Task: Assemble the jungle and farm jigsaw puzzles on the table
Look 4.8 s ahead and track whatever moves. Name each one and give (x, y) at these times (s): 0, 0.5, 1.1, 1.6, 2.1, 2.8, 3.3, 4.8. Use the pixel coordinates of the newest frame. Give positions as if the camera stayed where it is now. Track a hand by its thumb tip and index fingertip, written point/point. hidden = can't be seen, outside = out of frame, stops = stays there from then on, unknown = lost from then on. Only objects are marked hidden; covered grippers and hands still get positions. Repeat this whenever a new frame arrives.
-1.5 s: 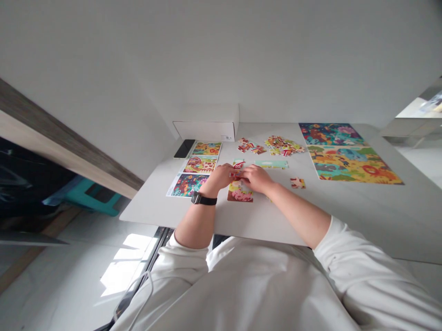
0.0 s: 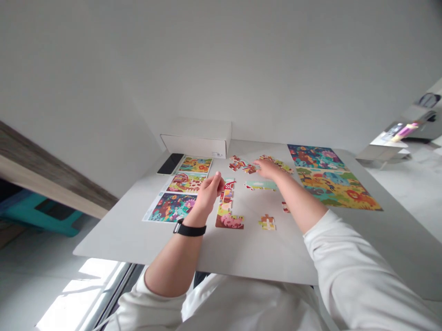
brown and green puzzle piece: hidden hidden (277, 170) (259, 201) (253, 202) (256, 208) (257, 210) (252, 224)
red and white striped puzzle piece: (249, 169) (253, 170) (258, 168) stops
left hand: (221, 171)/(221, 188) (218, 171)/(221, 187) (223, 172)/(224, 188) (251, 194)/(247, 202) (251, 203)/(242, 203) (253, 208)/(248, 207) (250, 204)/(246, 201) (242, 219)/(238, 214)
right hand: (258, 171)/(251, 163) (255, 174)/(252, 167) (273, 173)/(271, 164) (264, 204)/(258, 188) (258, 200)/(254, 195) (256, 205)/(255, 200) (257, 207)/(259, 203) (256, 216)/(255, 212)

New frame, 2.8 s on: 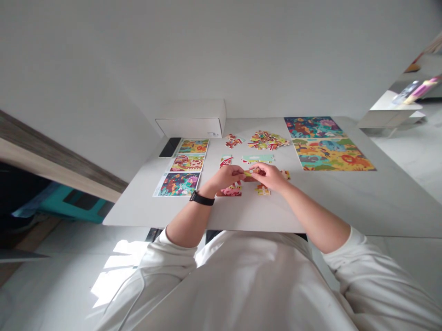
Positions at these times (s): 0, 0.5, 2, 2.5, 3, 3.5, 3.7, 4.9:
brown and green puzzle piece: (249, 176) (249, 176) (247, 191) stops
left hand: (248, 178)/(244, 178) (244, 174)/(241, 173) (239, 190)/(236, 186) (239, 189)/(236, 186) (239, 189)/(236, 186) (238, 189)/(236, 186) (239, 189)/(236, 186) (228, 157)/(225, 169)
right hand: (251, 175)/(250, 172) (251, 176)/(253, 173) (252, 186)/(251, 183) (265, 195)/(258, 188) (263, 195)/(257, 190) (263, 195)/(257, 193) (263, 195)/(257, 193) (275, 173)/(270, 169)

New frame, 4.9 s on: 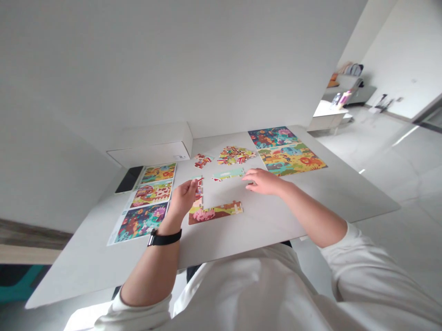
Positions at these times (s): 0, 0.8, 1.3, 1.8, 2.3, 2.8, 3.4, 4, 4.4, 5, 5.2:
red barn roof puzzle piece: hidden hidden hidden hidden (206, 160) (204, 160) (209, 153) (214, 171) (215, 173) (211, 172) (210, 172)
left hand: (196, 181)/(195, 194) (192, 145)/(196, 147) (197, 164)/(195, 159) (201, 172)/(199, 162) (205, 162)/(209, 158) (205, 164)/(208, 160) (213, 152)/(208, 151) (211, 162)/(208, 168) (215, 167)/(209, 171) (209, 165)/(205, 170) (206, 164)/(203, 170)
right hand: (247, 187)/(242, 184) (245, 138)/(243, 142) (233, 150)/(231, 150) (235, 153)/(232, 153) (234, 151)/(232, 151) (232, 151)/(229, 152) (227, 155)/(224, 154) (214, 168)/(220, 170) (216, 170)/(219, 169) (219, 174)/(212, 170) (218, 174)/(211, 170)

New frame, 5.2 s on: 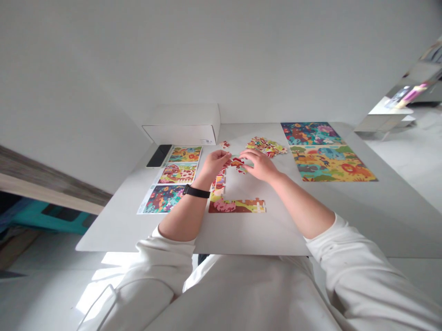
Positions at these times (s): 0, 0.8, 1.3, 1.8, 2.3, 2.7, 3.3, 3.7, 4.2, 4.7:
red barn roof puzzle piece: (236, 162) (230, 152) (228, 168) (229, 168) (229, 169) (228, 168) (228, 169) (228, 169) (233, 167) (233, 167)
left hand: (234, 153)/(229, 159) (221, 162)/(221, 161) (221, 165)/(224, 165) (224, 169)/(226, 166) (225, 169)/(227, 166) (227, 170)/(226, 166) (227, 170)/(226, 166) (226, 170)/(226, 166) (235, 174)/(238, 169) (236, 178)/(240, 172)
right hand: (244, 165)/(237, 161) (237, 155)/(232, 151) (235, 169)/(231, 168) (236, 171)/(232, 169) (241, 172)/(236, 166) (244, 171)/(238, 167) (241, 172)/(236, 170) (240, 172)/(236, 170) (261, 169)/(256, 162) (261, 171)/(256, 163)

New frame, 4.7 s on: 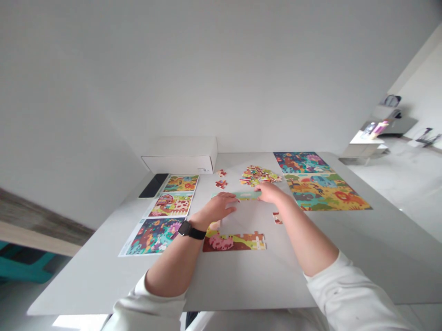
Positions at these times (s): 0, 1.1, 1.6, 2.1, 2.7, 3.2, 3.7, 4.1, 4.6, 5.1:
cow-spotted puzzle piece: hidden hidden hidden hidden hidden (249, 167) (237, 164) (244, 182) (270, 206) (269, 205)
red and white striped puzzle piece: (246, 180) (246, 180) (245, 180) (232, 179) hidden hidden hidden hidden hidden hidden
left hand: (234, 208)/(238, 202) (227, 191)/(228, 188) (245, 183)/(243, 177) (234, 174)/(234, 170) (232, 178)/(233, 167) (256, 168)/(250, 163) (240, 169)/(235, 170) (250, 184)/(246, 188) (267, 209)/(264, 215) (265, 209)/(262, 213)
right hand: (259, 200)/(253, 192) (268, 174)/(263, 168) (269, 168)/(265, 163) (267, 173)/(265, 170) (269, 176)/(269, 172) (267, 178)/(267, 176) (263, 178)/(262, 175) (255, 176)/(254, 176) (275, 207)/(279, 209) (275, 207)/(276, 207)

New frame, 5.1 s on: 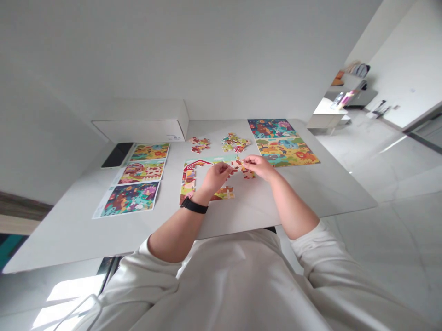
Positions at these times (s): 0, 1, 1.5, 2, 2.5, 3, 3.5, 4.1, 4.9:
cow-spotted puzzle piece: (237, 165) (248, 161) (247, 169) (247, 170) (247, 170) (248, 170) (248, 170) (249, 170) (247, 173)
left hand: (233, 168)/(231, 173) (249, 190)/(251, 184) (248, 194)/(251, 189) (246, 193)/(251, 189) (245, 193)/(251, 182) (246, 195)/(250, 183) (248, 195)/(251, 182) (244, 186)/(247, 176) (209, 127)/(209, 125)
right hand: (241, 165)/(243, 166) (251, 162)/(249, 158) (250, 167)/(247, 165) (250, 168)/(246, 166) (250, 170)/(246, 167) (250, 171)/(248, 168) (248, 172)/(248, 167) (249, 173)/(247, 161) (241, 137)/(238, 129)

